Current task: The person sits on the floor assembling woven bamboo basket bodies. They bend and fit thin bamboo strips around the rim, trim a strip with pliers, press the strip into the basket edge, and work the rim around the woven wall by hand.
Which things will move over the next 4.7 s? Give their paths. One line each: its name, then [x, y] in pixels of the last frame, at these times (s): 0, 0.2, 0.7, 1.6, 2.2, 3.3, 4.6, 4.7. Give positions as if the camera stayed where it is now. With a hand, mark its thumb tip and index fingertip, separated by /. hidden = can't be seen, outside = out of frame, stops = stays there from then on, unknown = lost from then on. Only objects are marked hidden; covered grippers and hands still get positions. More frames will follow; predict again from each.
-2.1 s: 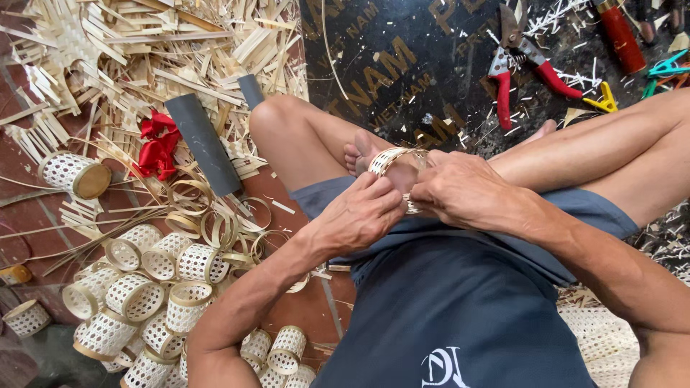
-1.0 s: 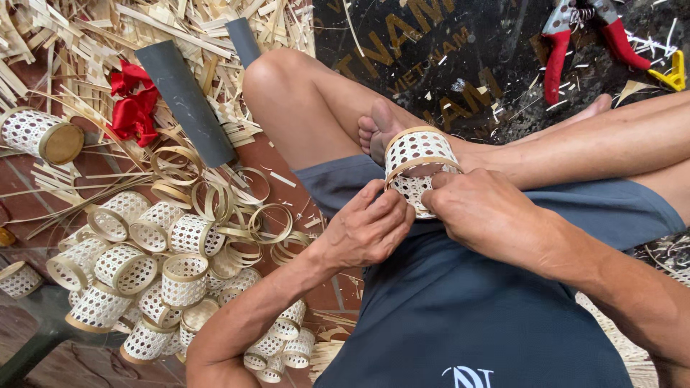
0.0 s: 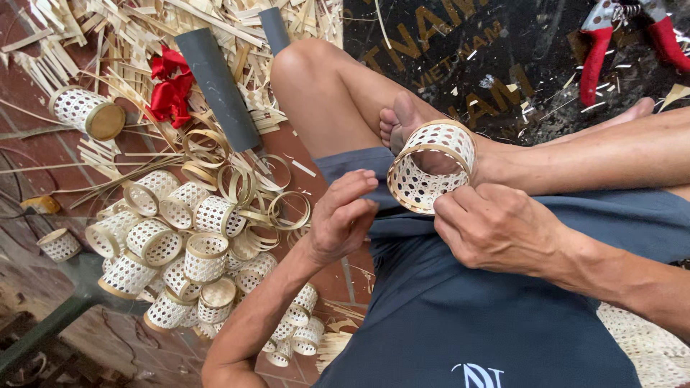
woven bamboo basket body: [431, 167] [433, 165] [433, 167] [449, 168] [467, 165] [459, 171] [455, 151] [455, 151]
thin bamboo rim strip: [429, 149] [430, 146] [424, 146] [444, 143] [467, 131] [460, 169] [457, 154] [457, 154]
left hand: [380, 203]/[372, 201] [389, 206]/[388, 204] [391, 186]/[395, 159] [398, 168]/[401, 152] [463, 218]/[467, 195] [436, 224]/[448, 209] [441, 197]/[441, 190] [441, 195]/[442, 189]
right hand: [457, 226]/[460, 218] [455, 226]/[464, 222] [441, 232]/[455, 227] [465, 228]/[474, 217] [504, 211]/[483, 190] [477, 223]/[487, 215] [492, 198]/[485, 184] [491, 195]/[487, 184]

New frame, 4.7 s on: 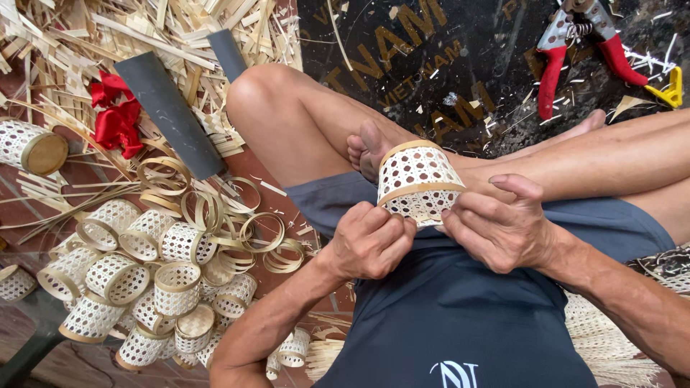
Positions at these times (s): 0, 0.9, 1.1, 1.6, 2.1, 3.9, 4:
woven bamboo basket body: [418, 183] [414, 184] [413, 186] [411, 188] [410, 187] [394, 185] [393, 185]
left hand: [409, 228]/[409, 224] [411, 226]/[402, 240] [411, 226]/[400, 244] [412, 228]/[399, 247] [403, 243]/[414, 230] [387, 253]/[403, 237] [395, 256]/[410, 241]
right hand: [455, 222]/[451, 214] [442, 228]/[447, 223] [442, 230]/[447, 221] [450, 236]/[444, 220] [445, 240]/[437, 228] [389, 198]/[386, 201] [405, 221]/[410, 216]

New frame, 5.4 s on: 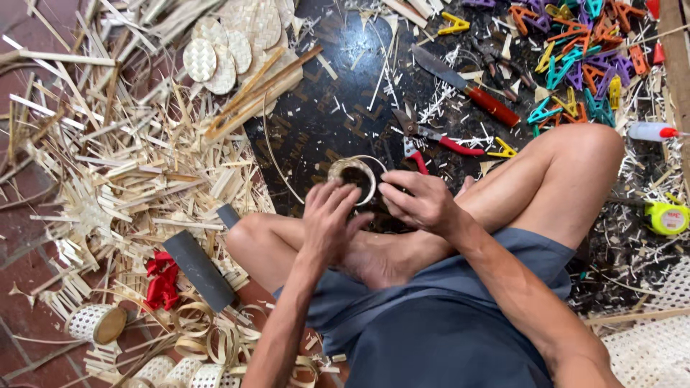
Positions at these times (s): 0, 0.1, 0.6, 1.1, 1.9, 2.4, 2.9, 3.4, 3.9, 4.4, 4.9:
woven bamboo basket body: [351, 181] [339, 193] stops
thin bamboo rim strip: [369, 157] [356, 151] [328, 203] [277, 210] [252, 220] [233, 221] [231, 215] [232, 212] [330, 202] [475, 165] [396, 207]
red-handled cutting pliers: [418, 140] [418, 140] [418, 140] [427, 134] [390, 247] [413, 142] [376, 240] [393, 196] [411, 141] stops
left hand: [365, 210]/[358, 191] [363, 216]/[354, 193] [358, 208]/[357, 194] [322, 221]/[327, 207] [325, 239]/[318, 233] [275, 244]/[276, 240] [304, 235]/[294, 230] [282, 237]/[278, 233] [232, 245]/[244, 246] [331, 216]/[332, 210] [336, 236]/[335, 217]
right hand: [383, 197]/[379, 189] [388, 204]/[385, 199] [394, 175]/[396, 162] [422, 155]/[426, 135] [398, 254]/[370, 219] [416, 157]/[405, 129] [383, 241]/[346, 204] [390, 201]/[371, 181] [383, 172]/[374, 152] [506, 123]/[512, 100] [438, 165]/[447, 135]

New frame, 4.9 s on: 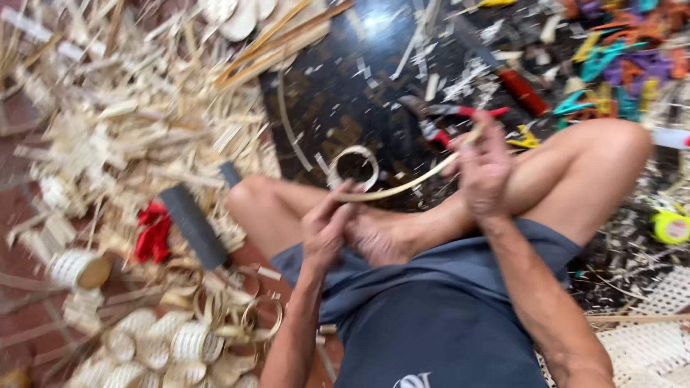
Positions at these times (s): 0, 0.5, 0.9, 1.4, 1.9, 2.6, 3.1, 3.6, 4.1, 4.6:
thin bamboo rim strip: [415, 181] [436, 213] [424, 216] [437, 238] [436, 243] [436, 238] [426, 220] [428, 227] stops
left hand: [348, 204]/[350, 184] [338, 221]/[350, 221] [339, 250]/[348, 252] [352, 218]/[364, 223] [357, 223]/[368, 228] [346, 231]/[359, 236] [329, 229]/[346, 237] [343, 234]/[356, 238] [342, 224]/[358, 230] [343, 223]/[359, 230]
right hand: [465, 143]/[478, 113] [476, 164]/[456, 159] [534, 65]/[561, 25] outside outside [558, 31]/[551, 29] [472, 170]/[453, 167] outside outside outside

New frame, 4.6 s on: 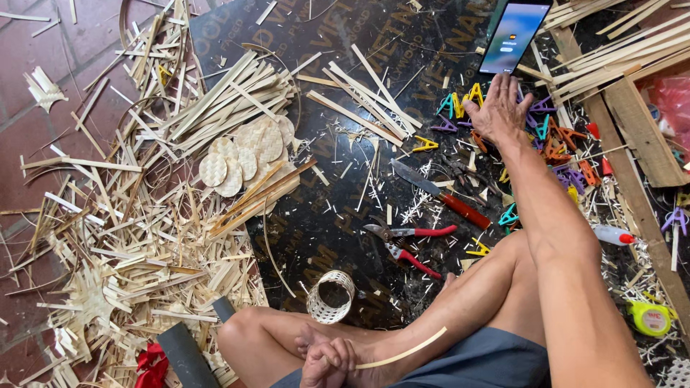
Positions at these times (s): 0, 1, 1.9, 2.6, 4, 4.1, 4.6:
woven bamboo basket body: [330, 296] [330, 296] [334, 289] [339, 286] [338, 287] [336, 287] [332, 354]
thin bamboo rim strip: [404, 354] [358, 369] [316, 283] [324, 276] [321, 278] [320, 280] [313, 348]
left hand: [322, 359]/[338, 364] outside [333, 332]/[329, 325] [334, 310]/[336, 310] [330, 322]/[326, 325] [330, 323]/[325, 326] outside
right hand: [458, 99]/[499, 66] [399, 333]/[386, 330] [358, 320]/[352, 314] [357, 319]/[347, 313] [347, 312]/[346, 306] [349, 310]/[348, 306] outside/[345, 386]

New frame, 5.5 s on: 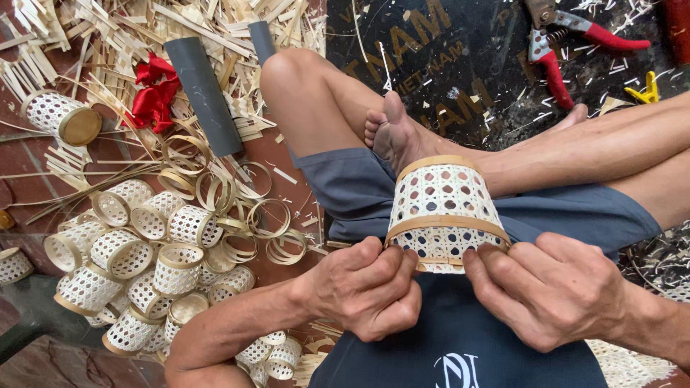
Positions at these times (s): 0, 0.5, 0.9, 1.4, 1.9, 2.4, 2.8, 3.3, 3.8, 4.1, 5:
woven bamboo basket body: [444, 213] [455, 214] [474, 210] [486, 232] [451, 155] [428, 130] [441, 135] [449, 73] [455, 68] [458, 57] [464, 42]
thin bamboo rim strip: [446, 221] [458, 215] [477, 203] [485, 189] [459, 104] [427, 95] [432, 99] [454, 37] [462, 33] [458, 20] [458, 8]
left hand: [408, 290]/[404, 281] [416, 292]/[412, 285] [434, 296]/[427, 286] [410, 262]/[421, 235] [443, 221]/[457, 196] [413, 116]/[407, 89] [405, 118]/[411, 86] [444, 46]/[429, 48] [453, 41]/[436, 35] [443, 51]/[431, 34] [447, 40]/[437, 28]
right hand: [492, 270]/[475, 252] [506, 272]/[487, 248] [502, 272]/[478, 239] [510, 313]/[499, 291] [560, 165]/[553, 111] [451, 107]/[448, 97] [443, 107]/[451, 88] [472, 46]/[474, 38] [482, 58]/[488, 47] [483, 55]/[495, 49] outside

